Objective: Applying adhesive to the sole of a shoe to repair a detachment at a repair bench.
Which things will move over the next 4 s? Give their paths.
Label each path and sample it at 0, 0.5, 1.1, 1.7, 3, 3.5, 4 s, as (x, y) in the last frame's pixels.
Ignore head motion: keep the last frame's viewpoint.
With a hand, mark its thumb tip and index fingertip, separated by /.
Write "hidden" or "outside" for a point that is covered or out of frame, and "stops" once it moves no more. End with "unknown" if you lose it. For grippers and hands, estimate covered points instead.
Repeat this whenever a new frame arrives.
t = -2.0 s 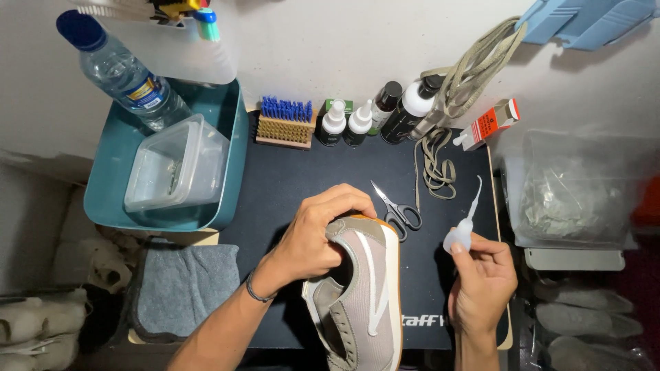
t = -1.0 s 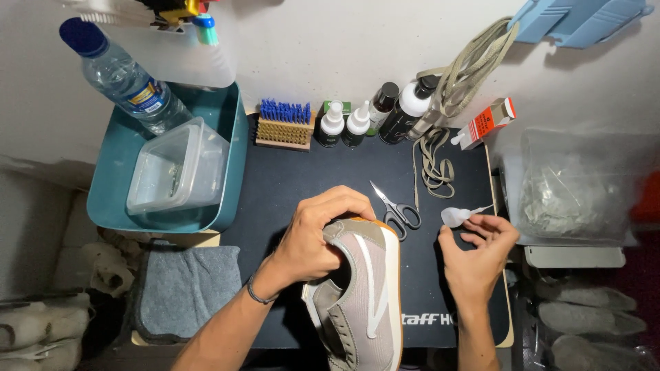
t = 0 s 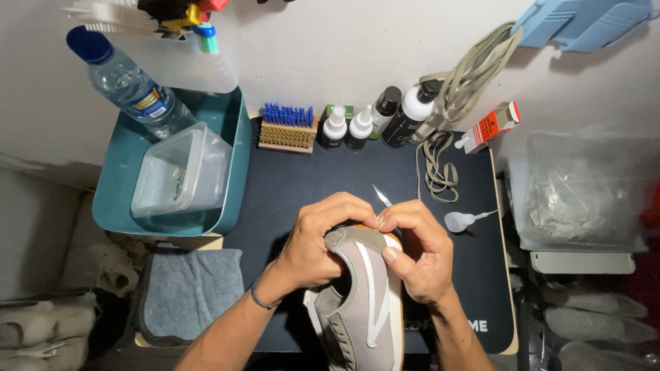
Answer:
grey sneaker with white stripe and gum sole: (359, 301) (362, 302) (361, 308) (365, 314) (364, 275) stops
left hand: (379, 251)/(375, 230) (386, 253)/(380, 233) (385, 257)/(382, 238) (387, 262)/(384, 244) (387, 215)/(380, 204) stops
right hand: (385, 248)/(381, 230) (387, 257)/(385, 233) (416, 255)/(397, 225) (412, 217)/(400, 222) (400, 193)/(386, 188) (406, 204)/(396, 205) (407, 208)/(390, 207)

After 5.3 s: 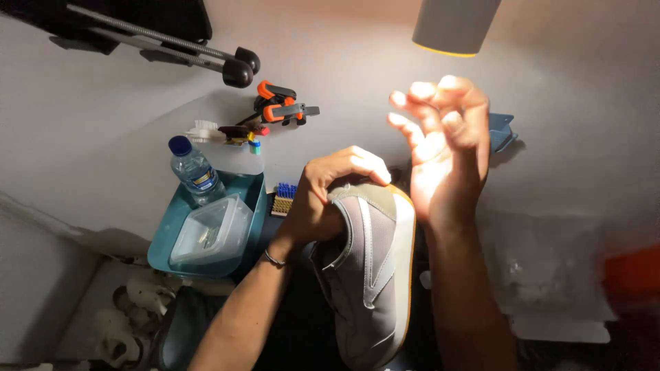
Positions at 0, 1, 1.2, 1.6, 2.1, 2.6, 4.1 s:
grey sneaker with white stripe and gum sole: (369, 273) (383, 258) (376, 262) (349, 288) stops
grey cylindrical desk lamp: (454, 25) (453, 5) (454, 11) (453, 40) hidden hidden hidden
left hand: (368, 197)/(382, 186) (399, 172)/(408, 163) (395, 181)/(401, 172) (366, 228)/(363, 217) (365, 244)/(361, 233) stops
right hand: (448, 119)/(445, 90) (460, 35)/outside (487, 51)/outside (375, 208)/(366, 205) (380, 236)/(371, 237) (377, 242)/(367, 242) (378, 244)/(369, 246)

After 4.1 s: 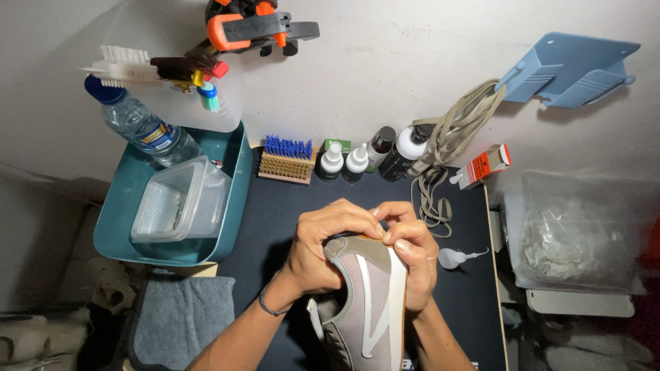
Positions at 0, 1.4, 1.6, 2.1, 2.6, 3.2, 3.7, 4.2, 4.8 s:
left hand: (380, 253)/(378, 240) (379, 252)/(375, 242) (376, 254)/(371, 244) (376, 261)/(372, 239) (377, 260)/(378, 241) (372, 267)/(375, 254) (376, 258)/(374, 241) (358, 257)/(369, 232) (352, 252)/(369, 226)
right hand: (399, 244)/(385, 246) (397, 245)/(385, 246) (400, 244)/(388, 235) (401, 254)/(390, 221) (405, 249)/(394, 221) (406, 254)/(397, 226) (405, 255)/(391, 230) (397, 245)/(388, 226) (388, 246)/(379, 238)

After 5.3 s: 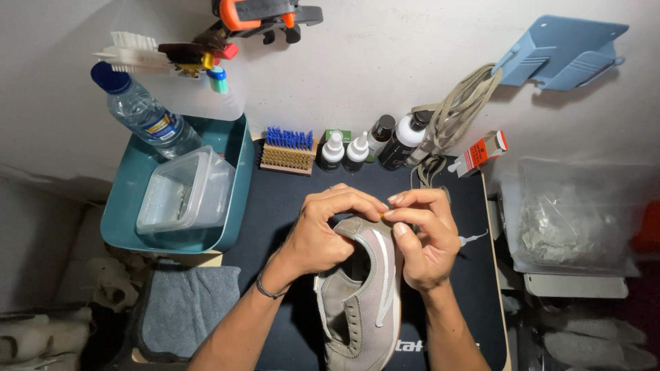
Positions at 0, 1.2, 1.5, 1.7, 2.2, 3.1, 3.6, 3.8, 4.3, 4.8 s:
small white glue bottle with thin nozzle: (462, 241) (445, 254) (446, 256) (442, 261) (440, 261) (449, 265) (444, 269) (445, 270) (449, 272) (450, 273)
left hand: (350, 236)/(376, 222) (342, 228)/(375, 226) (345, 225)/(375, 224) (348, 229)/(368, 226) (345, 228)/(368, 224) (346, 225)/(369, 222) (358, 225)/(369, 223) (368, 224)/(362, 217) stops
right hand: (398, 222)/(388, 217) (436, 254)/(447, 250) (433, 254)/(447, 246) (434, 260)/(446, 256) (433, 261)/(447, 257) (445, 262)/(457, 257) (443, 265)/(454, 262) (443, 267)/(455, 262) (448, 267)/(458, 264) (448, 268)/(460, 265)

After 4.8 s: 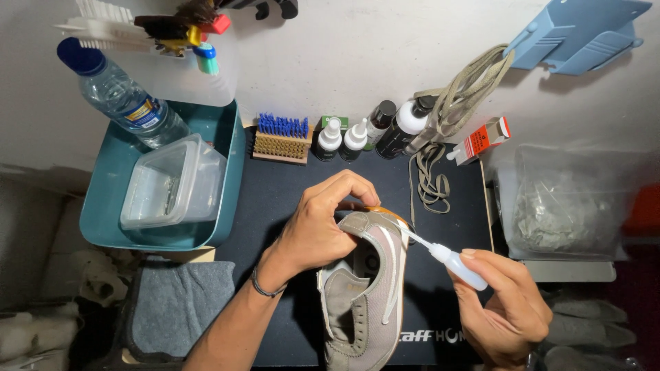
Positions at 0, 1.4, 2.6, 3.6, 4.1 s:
small white glue bottle with thin nozzle: (459, 267) (461, 264) (451, 225) stops
left hand: (370, 220)/(371, 210) (354, 222)/(381, 212) (344, 233)/(380, 219) (354, 235)/(379, 223) (355, 238)/(383, 219)
right hand: (454, 261)/(469, 258) (455, 260)/(470, 257) (437, 226)/(455, 219) (409, 214)/(396, 219) (406, 229)/(391, 222)

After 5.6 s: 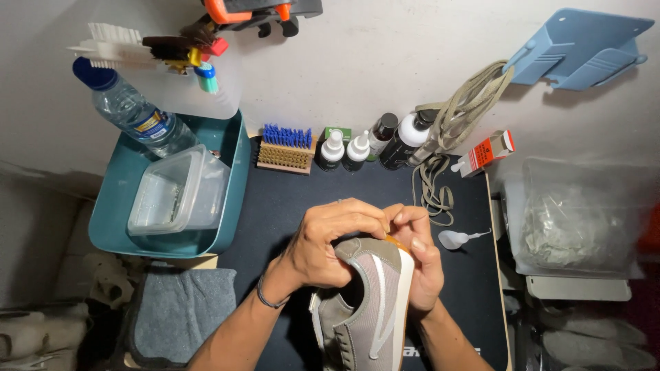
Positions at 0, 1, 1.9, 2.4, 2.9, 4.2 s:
grey sneaker with white stripe and gum sole: (365, 306) (364, 306) (363, 306) (363, 307) (364, 320) (375, 278)
left hand: (364, 249)/(382, 239) (362, 239)/(383, 238) (360, 243)/(382, 237) (360, 242)/(383, 235) (351, 257)/(397, 241) (359, 197)/(406, 180)
right hand: (414, 241)/(399, 228) (419, 225)/(397, 215) (407, 232)/(392, 231) (406, 232)/(390, 229) (416, 227)/(397, 219) (422, 183)/(411, 172)

